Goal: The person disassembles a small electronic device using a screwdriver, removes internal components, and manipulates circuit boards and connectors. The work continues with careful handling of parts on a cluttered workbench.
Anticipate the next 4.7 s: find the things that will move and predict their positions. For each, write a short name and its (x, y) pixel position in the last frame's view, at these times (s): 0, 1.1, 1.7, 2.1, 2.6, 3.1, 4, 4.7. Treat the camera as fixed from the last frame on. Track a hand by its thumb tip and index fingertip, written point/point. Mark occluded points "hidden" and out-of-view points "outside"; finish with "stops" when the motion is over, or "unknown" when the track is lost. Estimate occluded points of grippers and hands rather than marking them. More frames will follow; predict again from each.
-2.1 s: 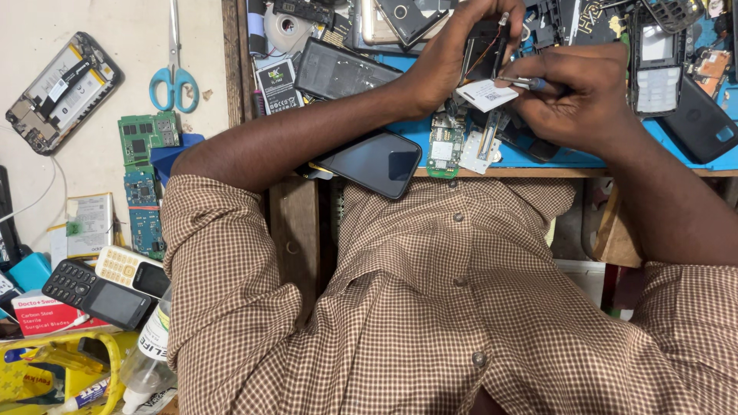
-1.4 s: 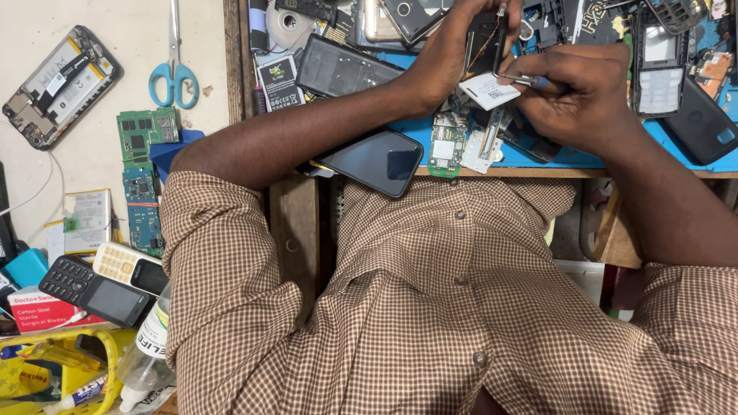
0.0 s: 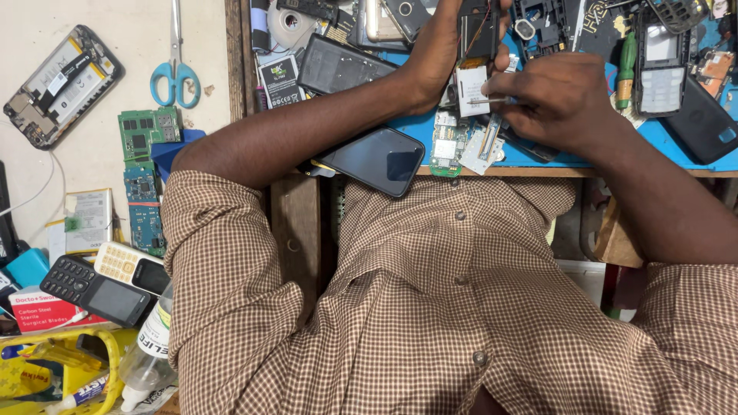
opened black phone with dangling silver display: (477, 35) (494, 59) (492, 60) (490, 62) (490, 62) (489, 64) (488, 57) (483, 59)
small blue-handled screwdriver: (507, 100) (567, 41) (559, 55) (550, 69) (538, 82) (550, 76) (564, 60) hidden
left hand: outside/(504, 16) (497, 4)/(522, 41) (492, 2)/(522, 42) (492, 9)/(521, 46) (490, 14)/(518, 45) (489, 13)/(518, 46) (491, 7)/(512, 50) (479, 11)/(513, 51)
right hand: (498, 106)/(492, 89) (519, 52)/(527, 25) (514, 64)/(518, 53) (510, 78)/(514, 64) (504, 97)/(512, 74) (509, 100)/(515, 77) (542, 69)/(532, 61) (534, 73)/(521, 65)

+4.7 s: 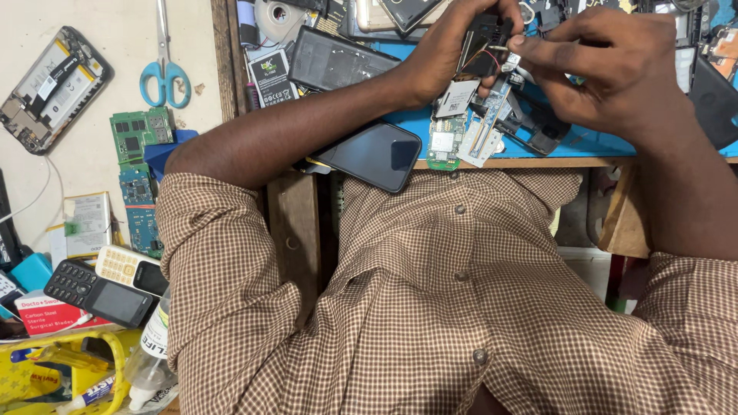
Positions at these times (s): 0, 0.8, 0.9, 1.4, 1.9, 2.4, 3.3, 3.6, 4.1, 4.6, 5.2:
opened black phone with dangling silver display: (482, 46) (482, 39) (481, 39) (481, 38) (480, 44) (477, 39) (481, 44) (481, 46) (480, 48) (494, 56) (500, 26)
small blue-handled screwdriver: hidden hidden hidden (552, 46) (578, 44) (567, 43) (547, 42) (543, 44) (535, 48) (528, 51) (512, 63)
left hand: outside/(514, 37) outside/(507, 27) outside/(509, 24) outside/(510, 32) outside/(509, 35) outside/(503, 28) outside/(511, 27) outside/(515, 34) outside/(504, 27) outside/(521, 36) outside/(527, 14)
right hand: (536, 60)/(521, 52) (520, 53)/(514, 45) (523, 54)/(514, 45) (524, 55)/(527, 30) (533, 57)/(526, 47) (511, 53)/(508, 42) (518, 45)/(528, 22) (533, 58)/(522, 43) (530, 63)/(512, 53) (522, 64)/(519, 34) (524, 67)/(504, 48)

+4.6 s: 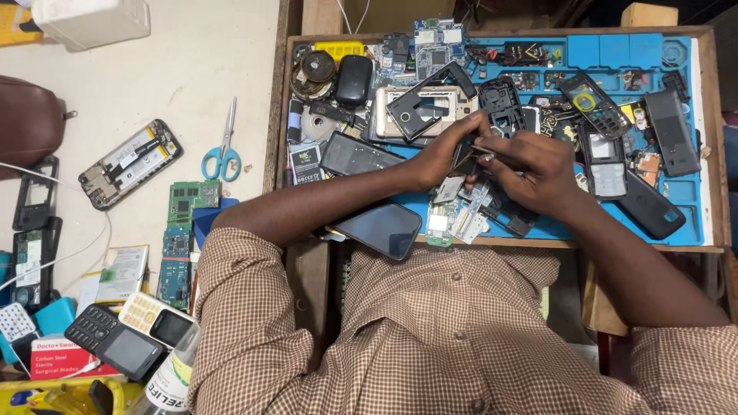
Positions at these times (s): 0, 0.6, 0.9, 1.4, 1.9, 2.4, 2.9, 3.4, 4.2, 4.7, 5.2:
opened black phone with dangling silver display: (466, 154) (469, 135) (464, 139) (467, 145) (464, 139) (470, 137) (469, 137) (457, 117) (443, 111) (442, 106) (445, 117)
small blue-handled screwdriver: (489, 152) (479, 159) (515, 144) (478, 164) (693, 166) hidden hidden hidden hidden hidden hidden
left hand: (472, 111)/(484, 143) (471, 96)/(487, 129) (465, 95)/(481, 129) (477, 94)/(485, 134) (470, 92)/(480, 131) (477, 92)/(484, 130) (476, 90)/(484, 125) (454, 68)/(477, 105) (431, 51)/(468, 90) (425, 46)/(457, 84) (426, 53)/(470, 101)
right hand: (486, 161)/(482, 141) (487, 163)/(473, 149) (494, 135)/(487, 125) (483, 146)/(470, 142) (649, 93)/(668, 64) (591, 105)/(592, 64) (555, 104)/(555, 55) (577, 105)/(584, 43) (494, 128)/(467, 105) (490, 118)/(469, 112) (481, 115)/(464, 102)

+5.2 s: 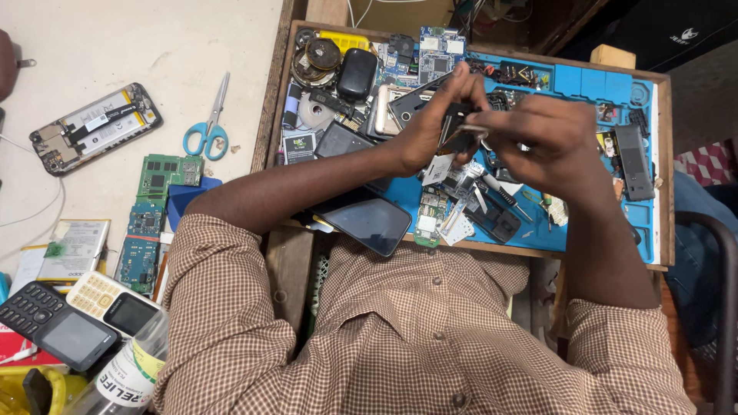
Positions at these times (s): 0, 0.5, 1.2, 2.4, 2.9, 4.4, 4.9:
opened black phone with dangling silver display: (458, 129) (451, 141) (450, 152) (453, 121) (454, 125) (456, 160) (457, 151)
small blue-handled screwdriver: hidden (460, 143) (454, 151) hidden hidden (465, 171) (466, 175)
left hand: (450, 66)/(480, 118) (454, 68)/(464, 135) (477, 84)/(460, 155) (445, 57)/(477, 115) (444, 60)/(480, 115) (484, 93)/(476, 155) (476, 93)/(468, 148)
right hand: (488, 132)/(476, 117) (480, 133)/(471, 127) (459, 163)/(467, 135) (488, 137)/(468, 123) (487, 134)/(466, 122) (471, 154)/(473, 138) (484, 147)/(466, 147)

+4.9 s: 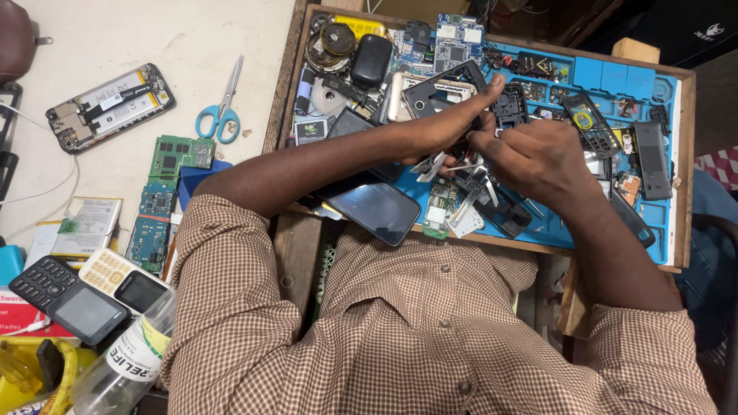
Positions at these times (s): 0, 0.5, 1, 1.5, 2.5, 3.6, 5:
opened black phone with dangling silver display: (467, 143) (458, 149) (459, 145) (460, 146) (461, 141) (468, 124) (478, 114)
small blue-handled screwdriver: (475, 167) (466, 171) (471, 170) (469, 166) (469, 162) (495, 154) (511, 148)
left hand: (491, 84)/(478, 141) (498, 94)/(496, 123) (497, 91)/(479, 152) (495, 86)/(473, 141) (488, 85)/(479, 134) (483, 74)/(483, 122) (463, 85)/(496, 102)
right hand: (494, 140)/(477, 139) (479, 151)/(473, 140) (477, 151)/(477, 144) (477, 155)/(477, 136) (477, 144)/(474, 134) (476, 139)/(479, 131) (486, 128)/(492, 126)

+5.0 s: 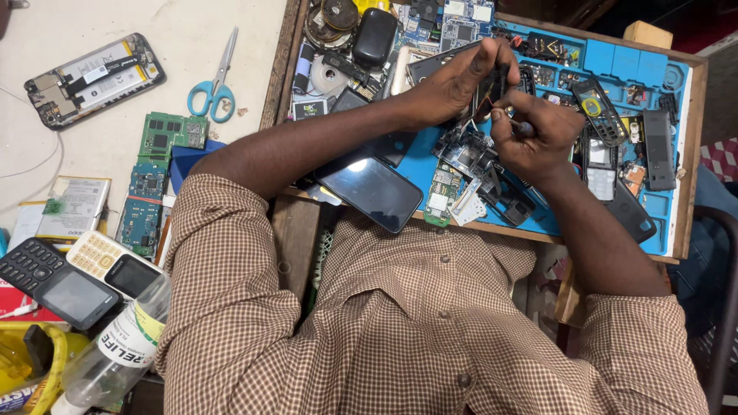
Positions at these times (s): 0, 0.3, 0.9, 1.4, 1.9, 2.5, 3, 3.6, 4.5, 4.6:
opened black phone with dangling silver display: (489, 92) (488, 93) (488, 89) (491, 101) (486, 106) (489, 123) (488, 123) (483, 105) (487, 122) (489, 120)
small blue-handled screwdriver: (521, 129) (521, 129) (540, 121) (514, 128) (521, 129) (510, 136) (509, 136) (542, 128) (504, 146) (506, 143)
left hand: (477, 58)/(508, 79) (477, 54)/(508, 78) (493, 117)/(502, 81) (513, 147)/(493, 87) (507, 173)/(538, 38) (490, 201)/(549, 65) (495, 201)/(546, 66) (493, 170)/(509, 90) (497, 194)/(521, 92) (496, 185)/(521, 94)
right hand: (496, 108)/(502, 105) (496, 109)/(503, 106) (495, 105)/(503, 92) (482, 134)/(504, 100) (493, 106)/(502, 100) (488, 125)/(501, 117) (490, 125)/(500, 113) (494, 114)/(505, 99) (488, 121)/(504, 119) (487, 124)/(507, 120)

